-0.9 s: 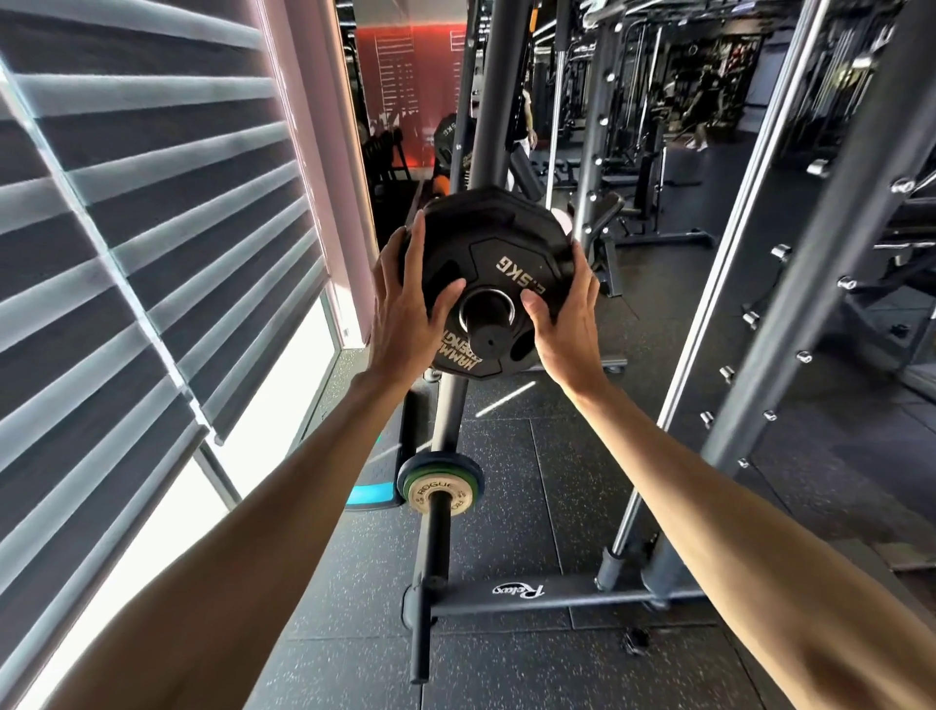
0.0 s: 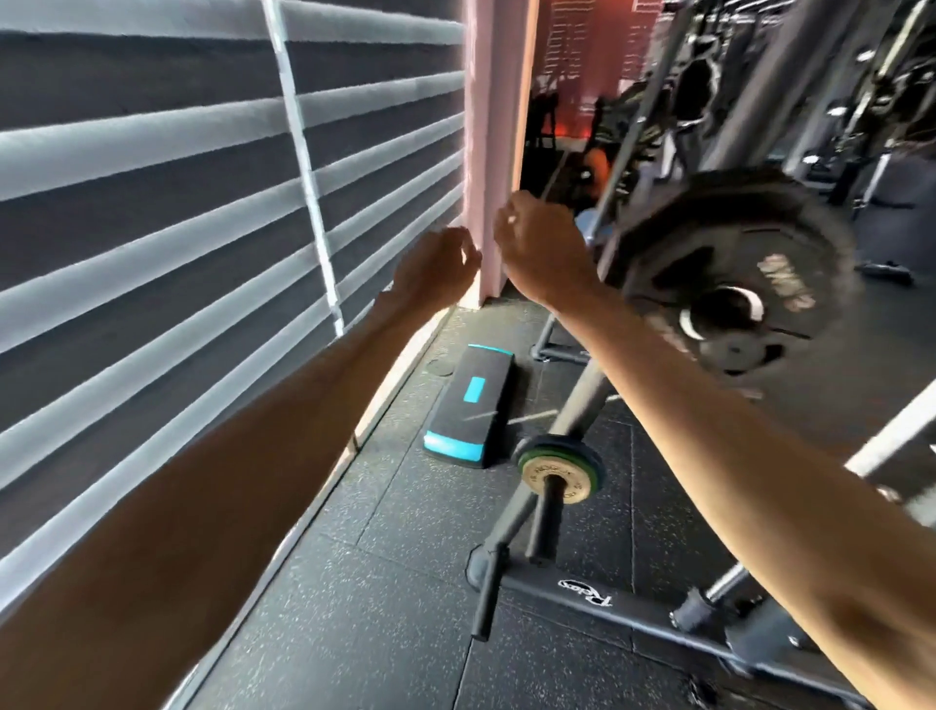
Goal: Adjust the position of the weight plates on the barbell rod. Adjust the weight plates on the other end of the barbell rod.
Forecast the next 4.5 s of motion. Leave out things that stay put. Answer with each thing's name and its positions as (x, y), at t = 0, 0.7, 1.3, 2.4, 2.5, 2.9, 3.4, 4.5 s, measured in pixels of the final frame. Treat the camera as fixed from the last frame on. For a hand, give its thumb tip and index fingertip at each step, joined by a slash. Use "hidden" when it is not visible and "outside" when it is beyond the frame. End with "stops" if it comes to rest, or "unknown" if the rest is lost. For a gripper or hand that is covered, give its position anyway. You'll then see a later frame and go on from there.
left hand: (466, 251)/(461, 263) (379, 307)/(377, 310) (439, 241)/(437, 245) (535, 202)/(535, 207) (546, 201)/(545, 205) (586, 200)/(583, 204) (620, 198)/(617, 201) (603, 209)/(598, 212)
right hand: (495, 222)/(498, 234) (406, 313)/(411, 318) (453, 244)/(457, 248) (535, 206)/(535, 210) (545, 205)/(546, 210) (581, 204)/(582, 209) (612, 194)/(612, 200) (595, 210)/(590, 214)

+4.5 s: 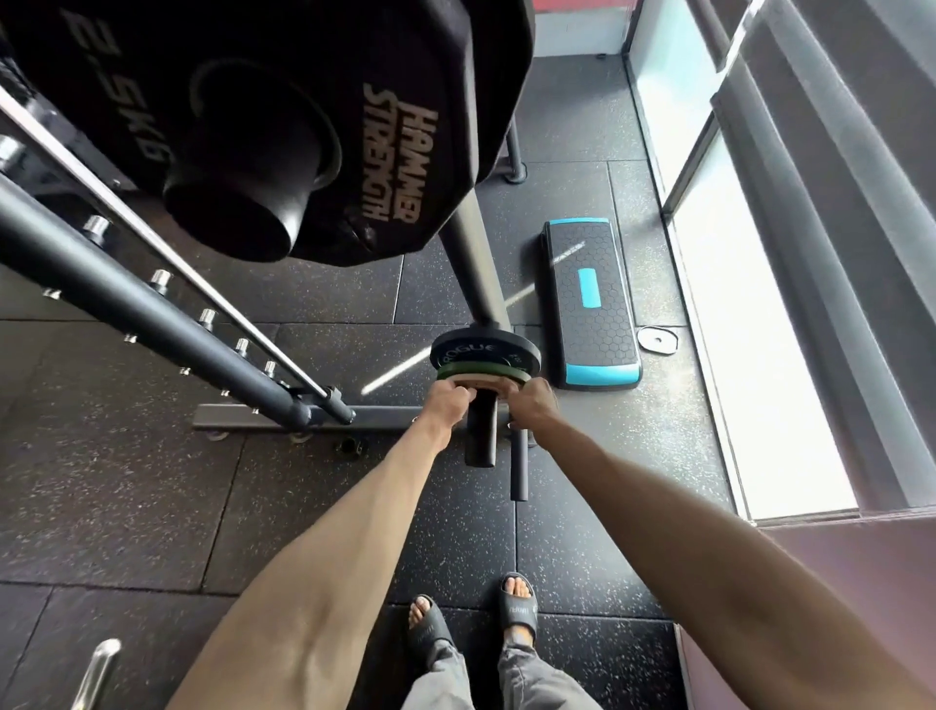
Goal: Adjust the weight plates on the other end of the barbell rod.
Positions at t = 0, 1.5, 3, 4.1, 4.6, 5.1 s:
black 2.5 kg weight plate: (271, 117) (271, 117) (332, 65) (332, 79) (352, 42) (351, 33)
left hand: (469, 399)/(480, 391) (296, 374)/(318, 371) (222, 39)/outside (210, 18)/outside outside outside
right hand: (495, 379)/(507, 399) (342, 414)/(374, 380) outside outside outside outside

